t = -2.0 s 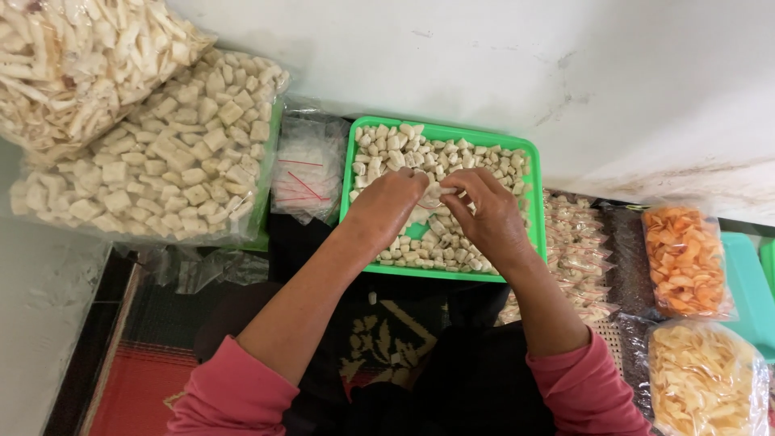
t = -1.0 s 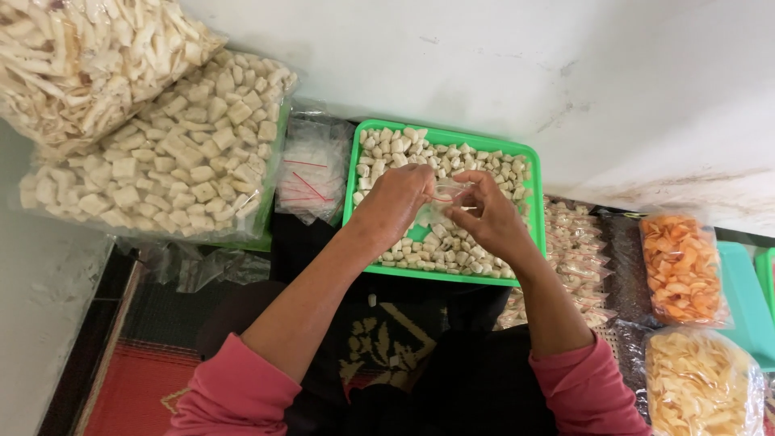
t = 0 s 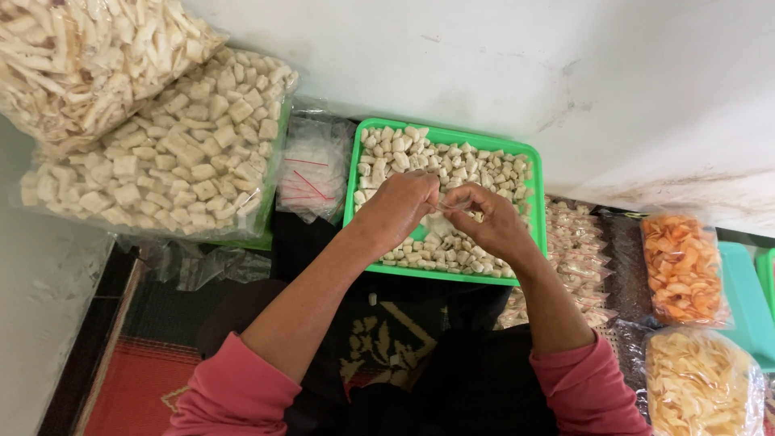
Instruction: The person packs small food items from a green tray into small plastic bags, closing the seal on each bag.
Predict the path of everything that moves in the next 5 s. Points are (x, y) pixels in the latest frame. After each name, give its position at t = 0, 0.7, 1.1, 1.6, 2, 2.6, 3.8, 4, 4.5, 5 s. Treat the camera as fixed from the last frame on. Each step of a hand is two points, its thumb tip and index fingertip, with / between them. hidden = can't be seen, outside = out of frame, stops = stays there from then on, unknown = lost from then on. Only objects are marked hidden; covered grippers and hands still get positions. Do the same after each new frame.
small clear zip bag with red seal: (440, 216) (422, 193) (422, 196) (422, 196) (425, 199) (429, 214) (431, 206) (424, 197) stops
left hand: (433, 207)/(427, 212) (407, 188)/(399, 191) (404, 189)/(401, 191) (403, 189)/(400, 191) (401, 192)/(399, 193) (413, 204)/(415, 206) (413, 194)/(412, 197) (406, 188)/(403, 188) stops
right hand: (446, 218)/(447, 205) (441, 236)/(432, 229) (439, 248)/(433, 228) (437, 250)/(437, 230) (453, 210)/(460, 196) (448, 207)/(445, 198) (494, 189)/(464, 174) (471, 211)/(457, 207) (445, 214)/(445, 210) (450, 214)/(447, 208)

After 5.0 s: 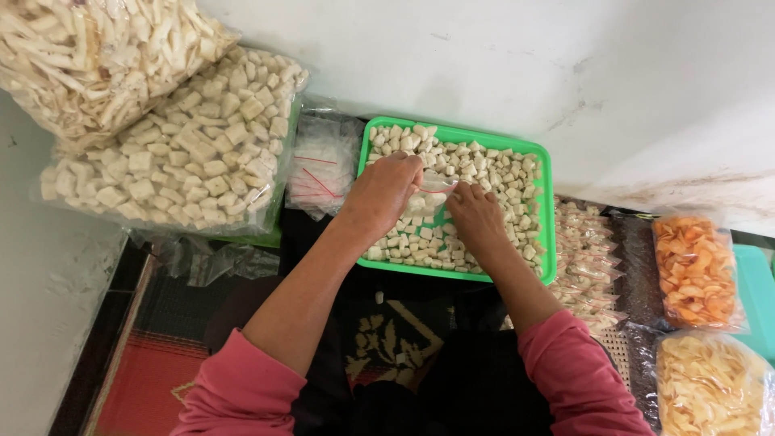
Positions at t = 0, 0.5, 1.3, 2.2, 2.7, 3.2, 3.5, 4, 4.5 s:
small clear zip bag with red seal: (431, 195) (435, 197) (437, 211) (432, 217) (432, 209) (431, 197) (429, 196) (431, 199) (429, 212)
pinch of pale snack cubes: hidden (472, 173) (454, 196) hidden hidden hidden hidden hidden hidden
pinch of pale snack cubes: hidden hidden hidden hidden hidden hidden hidden (460, 174) (440, 194)
left hand: (415, 189)/(409, 190) (416, 191)/(415, 192) (429, 197)/(424, 199) (427, 202)/(426, 208) (421, 192)/(420, 197) (412, 187)/(414, 189) (414, 185)/(415, 189) (413, 188)/(413, 192) (419, 193)/(421, 196)
right hand: (458, 212)/(454, 205) (471, 182)/(469, 165) (453, 199)/(455, 193) (449, 198)/(442, 199) (477, 191)/(460, 184) (448, 209)/(455, 206) (443, 214)/(447, 204) (464, 179)/(464, 165) (449, 196)/(439, 191)

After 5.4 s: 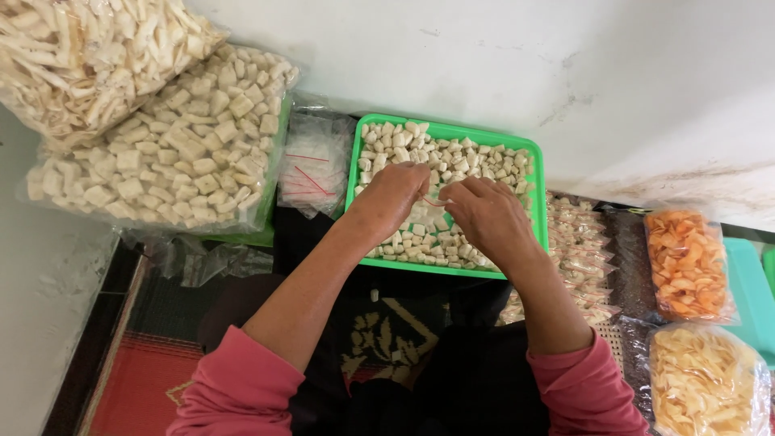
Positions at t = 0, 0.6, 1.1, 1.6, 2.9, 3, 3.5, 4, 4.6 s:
small clear zip bag with red seal: (429, 211) (426, 196) (428, 195) (430, 201) (433, 214) (435, 216) (462, 234) (500, 247) (630, 293)
left hand: (417, 192)/(418, 198) (411, 185)/(413, 186) (414, 182)/(417, 186) (411, 187)/(418, 192) (426, 202)/(430, 187) (432, 205)/(439, 178) (460, 205)/(452, 210) (479, 236)/(483, 229) (461, 229)/(464, 222)
right hand: (445, 205)/(447, 198) (463, 197)/(454, 193) (443, 231)/(442, 225) (469, 182)/(470, 169) (447, 203)/(444, 199) (447, 204)/(445, 199) (469, 225)/(468, 218) (524, 244)/(522, 236) (648, 294)/(647, 295)

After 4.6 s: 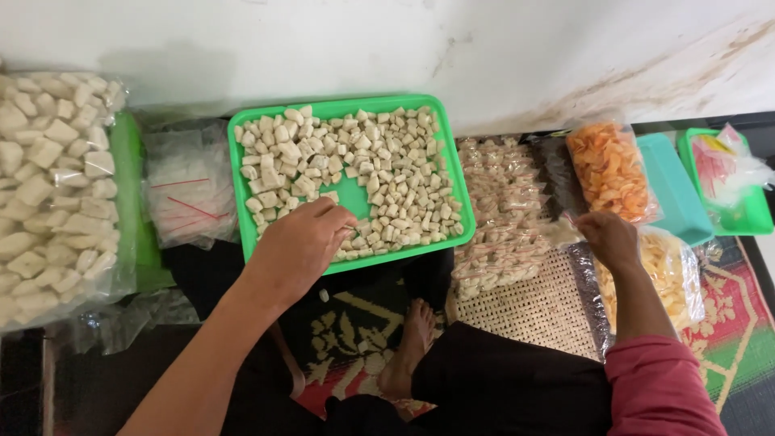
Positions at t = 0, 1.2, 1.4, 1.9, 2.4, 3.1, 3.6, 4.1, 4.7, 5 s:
small clear zip bag with red seal: (561, 233) (538, 247) (536, 248) (544, 242) hidden hidden hidden hidden hidden hidden
small clear zip bag with red seal: hidden hidden hidden hidden hidden (161, 193) (162, 132) (309, 211) (284, 183) (310, 190)
left hand: (345, 235)/(346, 226) (308, 244)/(312, 233) (303, 245)/(308, 234) (295, 252)/(296, 246) (338, 243)/(347, 232) (344, 256)/(344, 222) (219, 194)/(139, 131) (302, 212)/(307, 200) (286, 208)/(263, 206) (295, 179)/(286, 189)
right hand: (578, 227)/(578, 228) (552, 245)/(546, 246) (552, 245)/(546, 248) (573, 194)/(570, 194) (327, 107)/(310, 97) (151, 169)/(138, 164) (204, 121)/(213, 106) (324, 195)/(314, 187) (305, 201)/(291, 184) (305, 205)/(301, 187)

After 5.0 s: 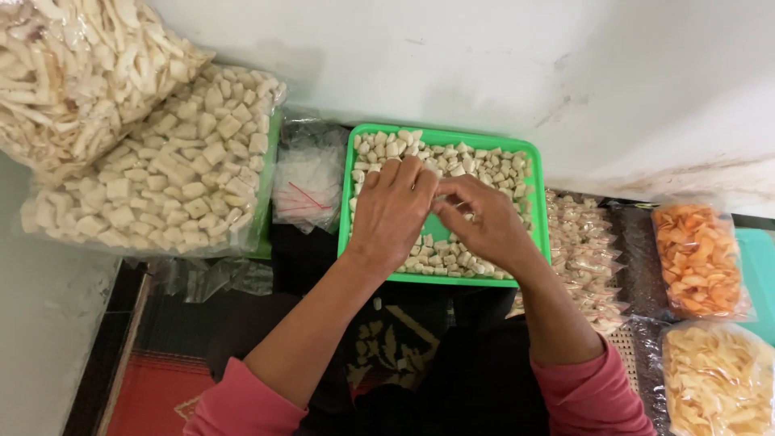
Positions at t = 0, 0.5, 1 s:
small clear zip bag with red seal: (438, 196) (427, 211) (418, 225)
left hand: (424, 185)/(420, 191) (417, 218)/(419, 208) (395, 214)/(418, 205)
right hand: (434, 207)/(431, 193) (440, 208)/(433, 206) (436, 216)/(429, 214)

